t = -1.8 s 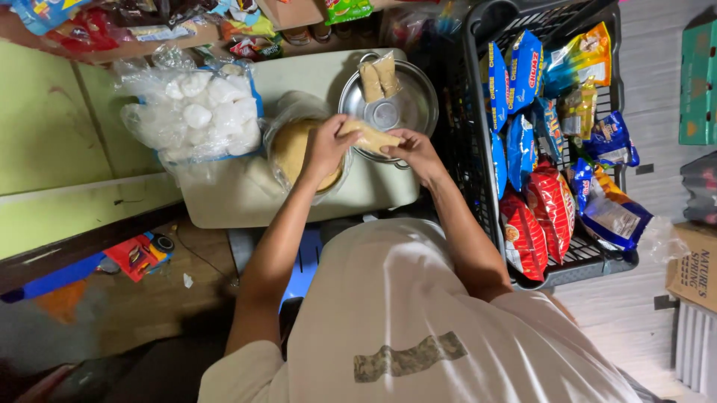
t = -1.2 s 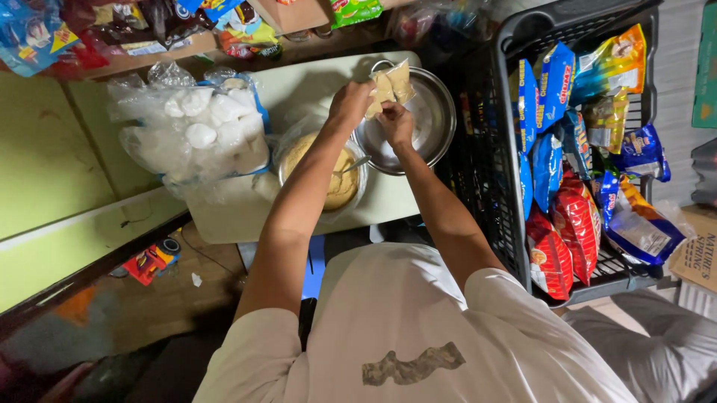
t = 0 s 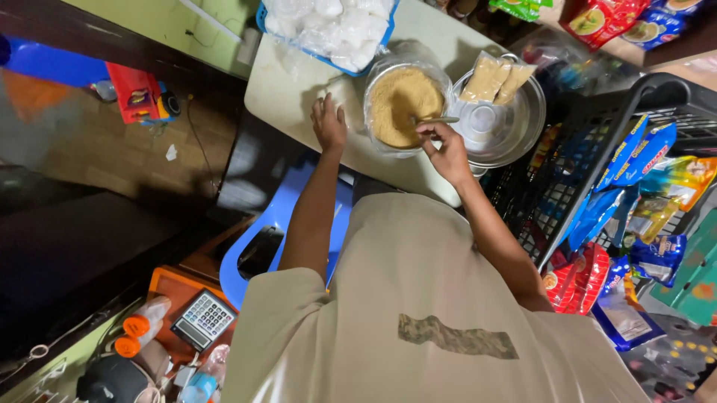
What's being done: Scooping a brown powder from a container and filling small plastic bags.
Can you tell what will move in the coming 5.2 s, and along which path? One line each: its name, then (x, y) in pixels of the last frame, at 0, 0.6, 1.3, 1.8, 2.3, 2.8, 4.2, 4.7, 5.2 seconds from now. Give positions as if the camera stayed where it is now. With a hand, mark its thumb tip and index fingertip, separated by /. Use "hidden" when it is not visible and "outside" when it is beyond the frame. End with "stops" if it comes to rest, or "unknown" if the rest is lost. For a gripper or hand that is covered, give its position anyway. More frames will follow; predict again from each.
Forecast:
small clear plastic bag: (343, 112) (329, 112) (299, 90) (383, 98) (403, 125) (420, 141) (398, 148) (407, 154) (399, 143)
left hand: (342, 109)/(330, 92) (331, 115)/(323, 104) (321, 90)/(315, 87) (369, 96)/(369, 87) (359, 108)/(354, 98) (425, 154)/(424, 127) (409, 173)/(400, 134) (418, 173)/(421, 153) (404, 151)/(394, 140)
right hand: (423, 138)/(419, 127) (418, 146)/(416, 139) (418, 145)/(418, 139) (416, 127)/(416, 106) (441, 143)/(437, 119) (429, 120)/(433, 111) (419, 151)/(420, 144) (428, 159)/(422, 157) (420, 152)/(422, 139)

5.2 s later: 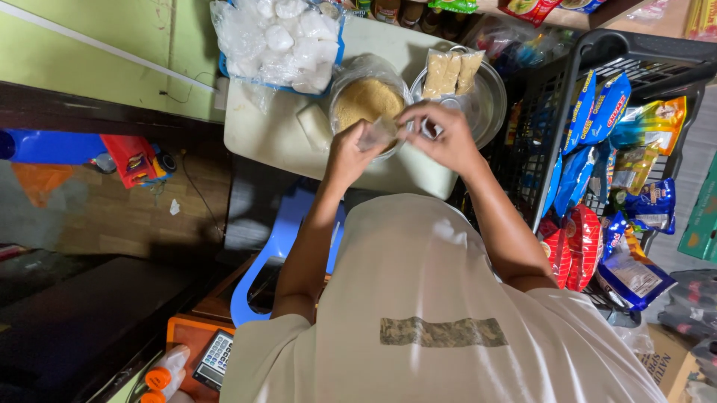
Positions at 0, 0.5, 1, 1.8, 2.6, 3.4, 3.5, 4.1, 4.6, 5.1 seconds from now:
small clear plastic bag: (379, 134) (344, 134) (343, 132) (355, 123) (361, 114) (358, 122) stops
metal spoon: hidden (402, 117) (392, 114) (407, 102) (376, 110) (401, 111) (401, 109) (384, 106) (408, 89) (400, 113)
left hand: (385, 143)/(374, 133) (355, 137)/(342, 125) (354, 135)/(340, 128) (359, 123)/(349, 117) (369, 120)/(358, 107) (364, 128)/(354, 115) stops
right hand: (398, 141)/(399, 128) (412, 120)/(422, 107) (396, 111)/(395, 109) (432, 88)/(424, 93) (388, 108)/(385, 105) (419, 101)/(414, 108) (425, 94)/(419, 102) (402, 91)/(398, 96) (435, 76)/(426, 79) (421, 98)/(415, 105)

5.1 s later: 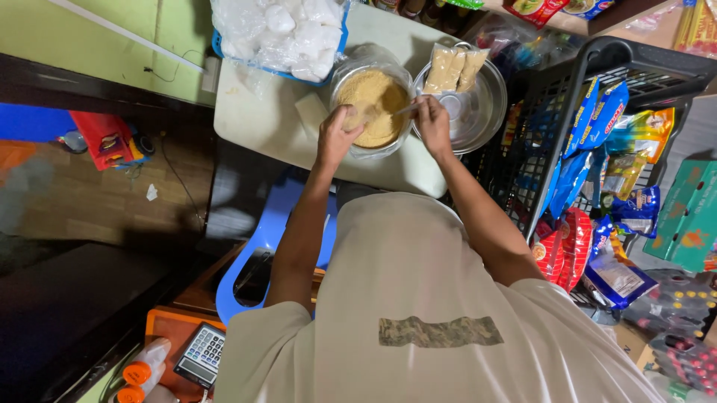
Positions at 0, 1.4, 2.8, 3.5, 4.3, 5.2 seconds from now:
metal spoon: (397, 112) (398, 106) (406, 93) (410, 97) (407, 91) (406, 92)
right hand: (418, 98)/(412, 105) (404, 101)/(403, 102) (428, 79)/(423, 84) (435, 80)/(425, 88) (432, 81)/(425, 85) (438, 73)/(427, 81)

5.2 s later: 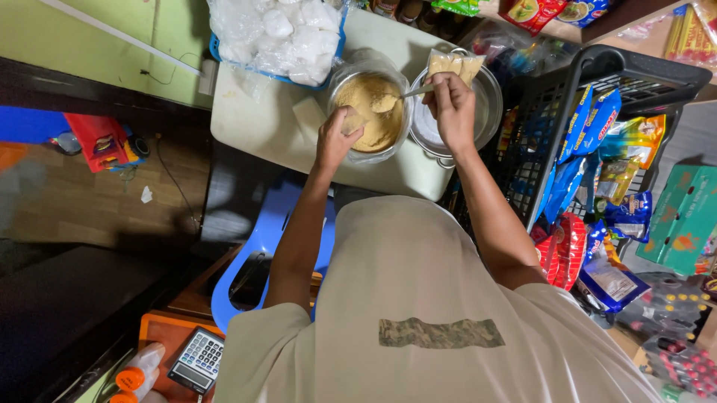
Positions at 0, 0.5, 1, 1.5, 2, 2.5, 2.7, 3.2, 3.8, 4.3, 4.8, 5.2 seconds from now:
small clear plastic bag: (353, 121) (353, 120) (352, 120) (352, 122) (354, 119) (352, 119) (352, 119) (351, 121) (351, 117) (350, 117) (391, 121) (404, 118)
metal spoon: (406, 95) (381, 108) (387, 116) (404, 94) (372, 111) (406, 109) (395, 119) (408, 94) (378, 102) (395, 119) (405, 118) (405, 118)
left hand: (363, 126)/(351, 109) (362, 123)/(349, 106) (362, 123)/(349, 108) (362, 124)/(349, 109) (364, 122)/(350, 107) (363, 121)/(349, 108) (363, 122)/(350, 109) (363, 122)/(350, 109) (362, 120)/(347, 105) (352, 114)/(353, 98) (393, 115)/(421, 95) (419, 135)/(411, 104)
right hand: (438, 76)/(426, 84) (398, 108)/(394, 105) (396, 107)/(393, 111) (432, 76)/(422, 85) (382, 113)/(380, 108) (418, 99)/(418, 100) (402, 112)/(402, 111) (438, 77)/(428, 87) (393, 108)/(390, 106) (399, 120)/(413, 94) (408, 130)/(411, 102) (420, 126)/(427, 125)

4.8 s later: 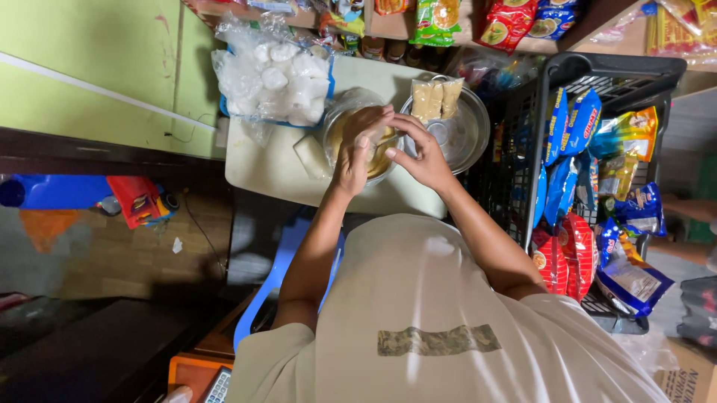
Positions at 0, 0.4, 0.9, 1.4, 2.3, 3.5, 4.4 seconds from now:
small clear plastic bag: (367, 143) (389, 140) (418, 146) (422, 158) (435, 154) stops
left hand: (364, 137)/(389, 116) (398, 152)/(388, 127) (400, 143)/(406, 139) (401, 147)/(404, 145) (420, 162)/(414, 139) (411, 168)/(420, 146) (406, 175)/(408, 156)
right hand: (387, 150)/(386, 124) (396, 144)/(403, 142) (420, 147)/(416, 140) (416, 155)/(416, 146) (446, 155)/(449, 122) (441, 162)/(444, 130) (440, 154)/(436, 142)

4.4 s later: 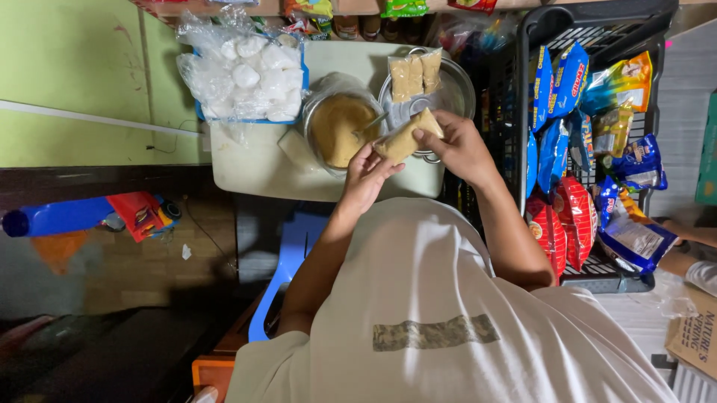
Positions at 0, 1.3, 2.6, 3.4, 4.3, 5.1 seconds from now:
small clear plastic bag: (407, 137) (431, 89) (439, 61) stops
small clear plastic bag: hidden hidden hidden (299, 135) (385, 133) (373, 134)
left hand: (389, 159)/(389, 138) (417, 107)/(405, 100) (319, 105)/(318, 115) (298, 136)/(296, 133) (391, 168)/(390, 166) (387, 145)/(369, 124)
right hand: (418, 134)/(413, 120) (432, 123)/(432, 118) (405, 132)/(402, 131) (390, 134)/(385, 128) (383, 123)/(367, 120) (372, 127)/(373, 126)

